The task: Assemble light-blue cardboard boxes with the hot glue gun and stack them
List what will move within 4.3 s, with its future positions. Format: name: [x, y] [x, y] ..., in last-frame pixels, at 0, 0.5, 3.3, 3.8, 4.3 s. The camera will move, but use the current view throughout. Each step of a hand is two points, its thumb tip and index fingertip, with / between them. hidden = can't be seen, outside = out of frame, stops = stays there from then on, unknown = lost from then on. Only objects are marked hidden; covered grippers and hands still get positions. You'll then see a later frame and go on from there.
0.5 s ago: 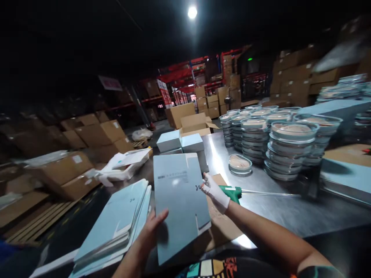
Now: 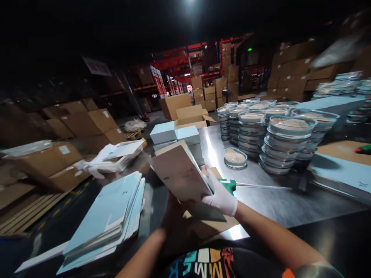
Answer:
light-blue cardboard box: [184, 179] [196, 196] [177, 188] [181, 192] [184, 196]
green hot glue gun: [228, 186] [228, 186] [193, 177] [215, 160] [214, 189]
left hand: [192, 198]/[177, 180] [193, 200]/[183, 180] [176, 183]/[172, 177] [170, 184]/[169, 177] [171, 185]/[174, 178]

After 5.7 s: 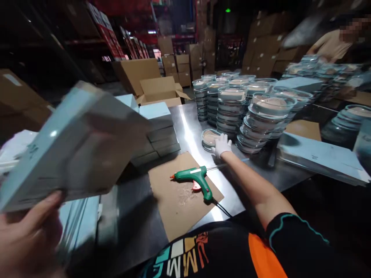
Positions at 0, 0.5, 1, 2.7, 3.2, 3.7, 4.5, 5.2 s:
light-blue cardboard box: hidden [159, 159] [187, 180] [157, 201] [157, 200] [159, 200] [155, 200] [150, 204]
green hot glue gun: [194, 178] [194, 178] [194, 178] hidden [171, 183] [199, 161] [180, 186] [180, 186]
round glass lidded container: [212, 140] [202, 134] [193, 175] hidden hidden hidden hidden hidden
right hand: [209, 146]/[212, 137] [214, 134]/[214, 133] [189, 169]/[187, 147] unknown

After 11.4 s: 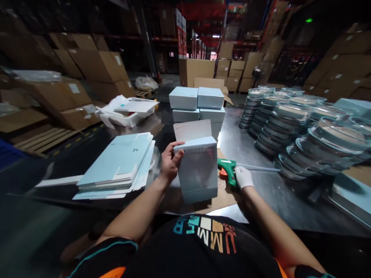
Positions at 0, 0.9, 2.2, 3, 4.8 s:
light-blue cardboard box: [197, 166] [207, 166] [210, 172] [207, 170] [204, 176]
left hand: [184, 150]/[183, 145] [196, 177]/[194, 159] [195, 166]/[204, 155] [201, 168]/[201, 155] [202, 180]/[204, 175]

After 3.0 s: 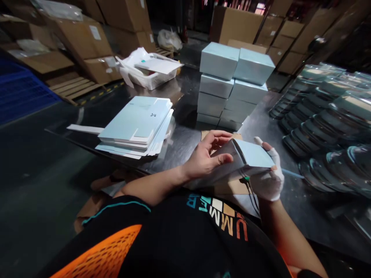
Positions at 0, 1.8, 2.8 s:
light-blue cardboard box: [238, 161] [232, 167] [235, 166]
left hand: [234, 157]/[231, 140] [230, 170]/[232, 165] [219, 170]/[222, 170]

